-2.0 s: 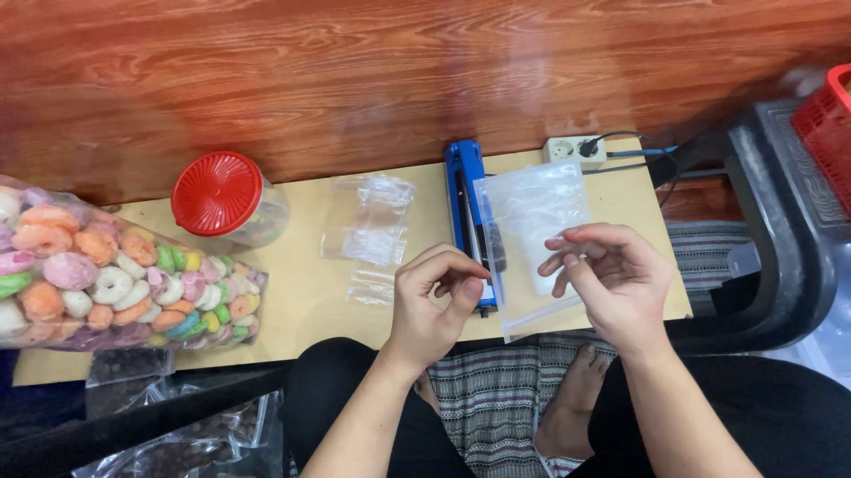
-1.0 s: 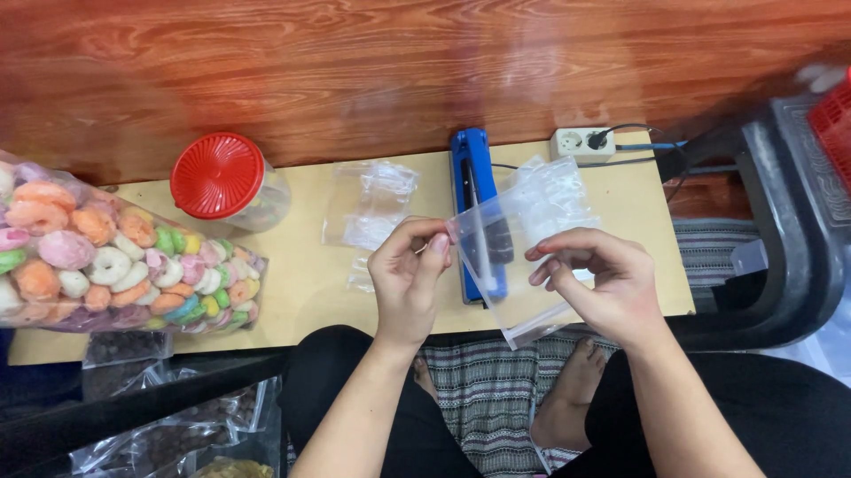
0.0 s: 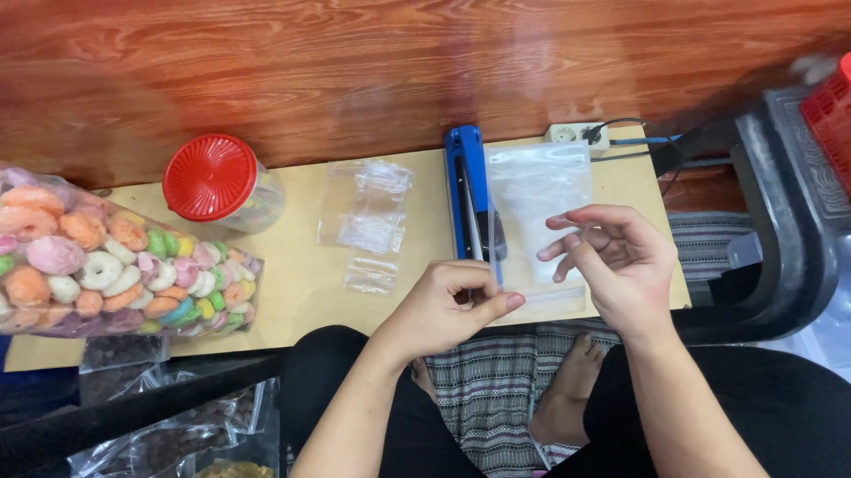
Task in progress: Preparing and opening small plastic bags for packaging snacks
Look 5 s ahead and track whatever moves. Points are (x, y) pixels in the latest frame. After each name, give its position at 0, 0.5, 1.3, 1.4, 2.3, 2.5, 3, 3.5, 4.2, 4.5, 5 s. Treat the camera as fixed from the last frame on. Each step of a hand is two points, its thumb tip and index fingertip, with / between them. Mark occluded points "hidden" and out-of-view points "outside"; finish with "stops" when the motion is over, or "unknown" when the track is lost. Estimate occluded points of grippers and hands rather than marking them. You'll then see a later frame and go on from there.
clear zip plastic bag: (540, 232) (538, 233) (532, 232) (536, 229) (523, 237) (522, 238) (518, 269) (532, 289) (528, 299) (539, 297) (556, 272)
left hand: (519, 296)/(494, 315) (504, 272)/(493, 291) (492, 266)/(474, 237) (486, 262)/(471, 235) (473, 249)/(463, 217) (477, 247)/(463, 216) (483, 248)/(467, 214) (487, 249)/(490, 253) (494, 247)/(491, 233) (503, 257)/(484, 214) (526, 299)/(515, 240)
right hand: (567, 239)/(570, 219) (565, 242)/(567, 222) (562, 242)/(565, 224) (562, 241)/(565, 221) (551, 238)/(551, 220) (548, 241)/(546, 222) (538, 237)/(533, 221) (539, 229)/(530, 231) (529, 240)/(521, 242) (541, 230)/(532, 231) (588, 204)/(577, 204)

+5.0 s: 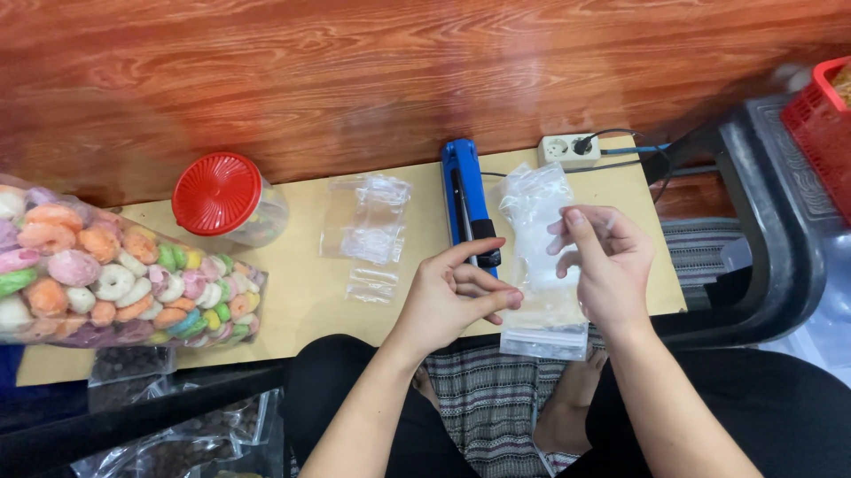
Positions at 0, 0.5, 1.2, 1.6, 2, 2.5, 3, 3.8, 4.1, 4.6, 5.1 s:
clear zip plastic bag: (545, 276) (543, 274) (551, 266) (522, 224) (514, 249) (508, 258) (509, 273) (530, 300) (544, 297) (552, 293) (559, 276)
left hand: (517, 302)/(506, 246) (507, 313)/(507, 265) (495, 291)/(506, 301) (480, 262)/(485, 267) (469, 243)/(470, 241) (460, 233)/(465, 239) (475, 212)/(474, 220) (497, 250)/(501, 266) (509, 270)/(510, 276) (514, 298)/(515, 299) (518, 327)/(518, 329)
right hand: (574, 210)/(564, 211) (570, 210)/(562, 211) (559, 222)/(553, 220) (537, 240)/(533, 227) (528, 269)/(513, 255) (522, 267)/(516, 199) (520, 224)/(521, 189) (521, 229)/(525, 196) (536, 219)/(542, 183) (541, 217)/(549, 180) (556, 201)/(567, 168)

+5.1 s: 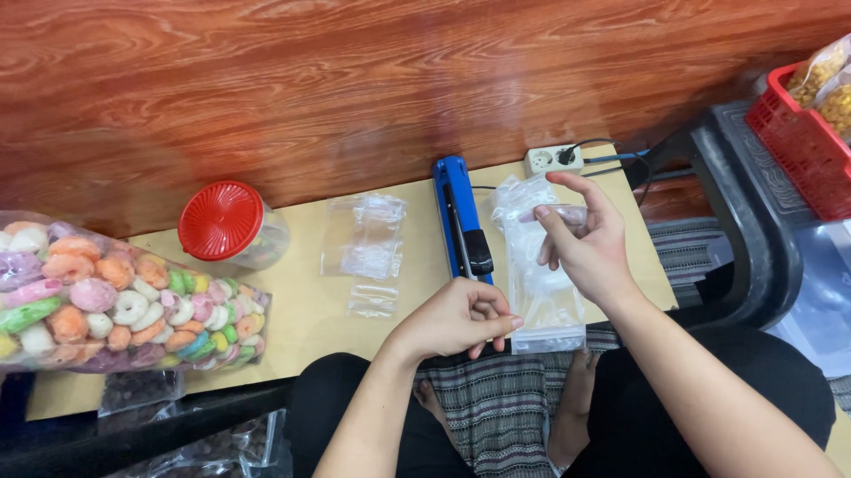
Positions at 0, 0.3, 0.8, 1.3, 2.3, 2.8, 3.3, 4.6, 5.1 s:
clear zip plastic bag: (548, 279) (542, 294) (549, 286) (549, 270) (451, 219) (448, 224) (436, 243) (508, 248) (514, 262)
left hand: (513, 329)/(514, 331) (505, 271)/(512, 292) (520, 310)/(521, 318) (525, 349)/(522, 347) (455, 240)/(450, 264) (485, 271)/(464, 219) (474, 249)/(468, 221) (473, 249)/(473, 259) (489, 266)/(495, 255)
right hand: (540, 209)/(548, 178) (523, 225)/(525, 191) (533, 218)/(537, 181) (546, 198)/(552, 168) (525, 252)/(519, 231) (522, 240)/(514, 241) (508, 249)/(502, 221) (523, 236)/(515, 220) (529, 244)/(525, 232)

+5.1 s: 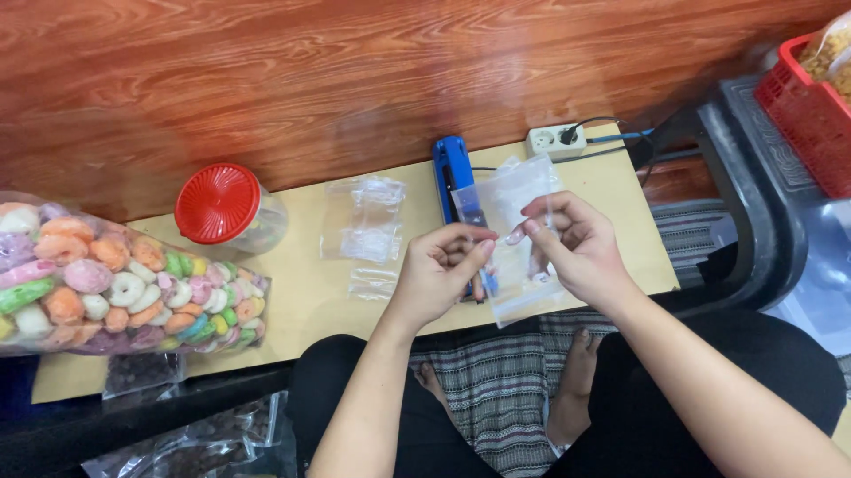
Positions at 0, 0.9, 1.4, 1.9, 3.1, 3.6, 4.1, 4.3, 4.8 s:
left hand: (490, 246)/(496, 234) (476, 238)/(478, 210) (478, 243)/(479, 214) (479, 245)/(480, 216) (478, 275)/(481, 247) (477, 281)/(479, 255) stops
right hand: (530, 223)/(527, 211) (508, 241)/(501, 213) stops

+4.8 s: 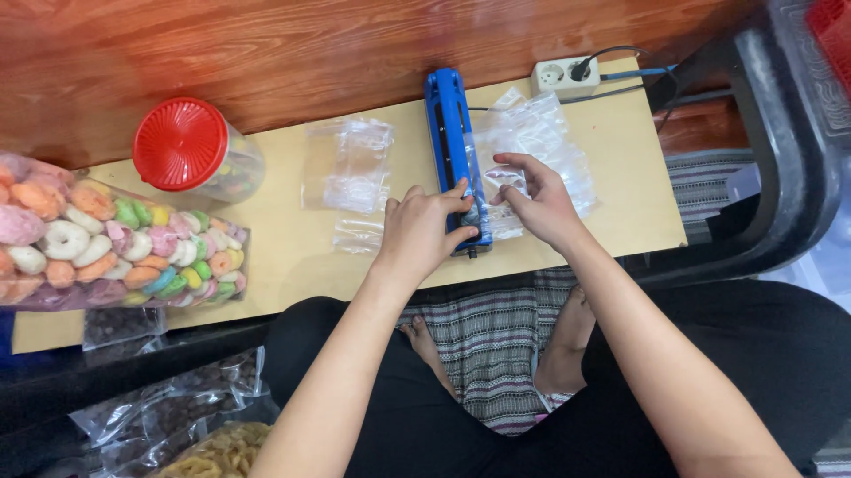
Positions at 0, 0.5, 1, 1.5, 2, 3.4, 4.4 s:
clear zip plastic bag: (511, 179) (511, 180) (504, 182) (560, 144) (526, 179) (494, 218) (516, 224)
left hand: (470, 232)/(472, 206) (472, 232)/(472, 205) (442, 148)/(427, 108) (403, 164)/(407, 158) (476, 202)/(472, 192) (443, 183)/(441, 180) (492, 221)/(480, 258)
right hand: (505, 189)/(493, 158) (508, 190)/(496, 160) (503, 188)/(494, 160) (573, 158)/(573, 118) (542, 198)/(538, 164) (518, 211)/(531, 141) (536, 199)/(539, 147)

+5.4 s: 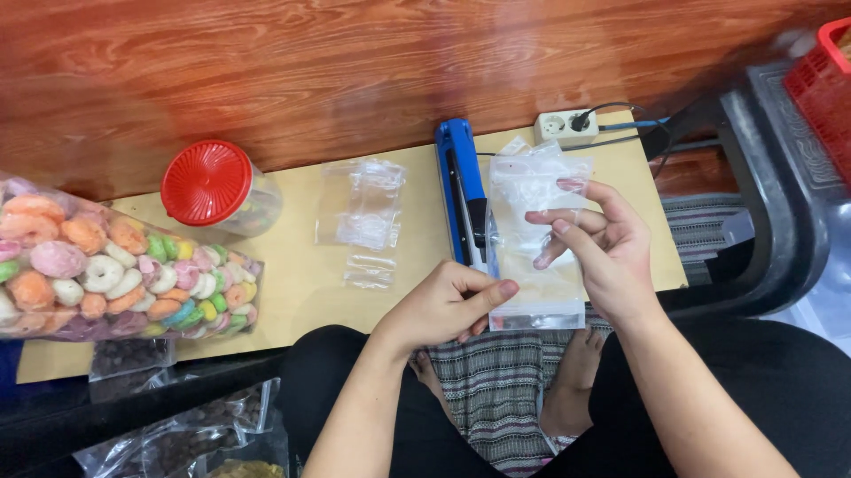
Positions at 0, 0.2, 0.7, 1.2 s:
clear zip plastic bag: (539, 243) (539, 237) (549, 260) (515, 229)
left hand: (511, 288)/(510, 320) (506, 275)/(493, 315) (516, 257)/(537, 262) (497, 250)/(484, 257)
right hand: (560, 225)/(565, 185) (559, 219)/(563, 183) (563, 229)/(557, 217) (581, 199)/(532, 199)

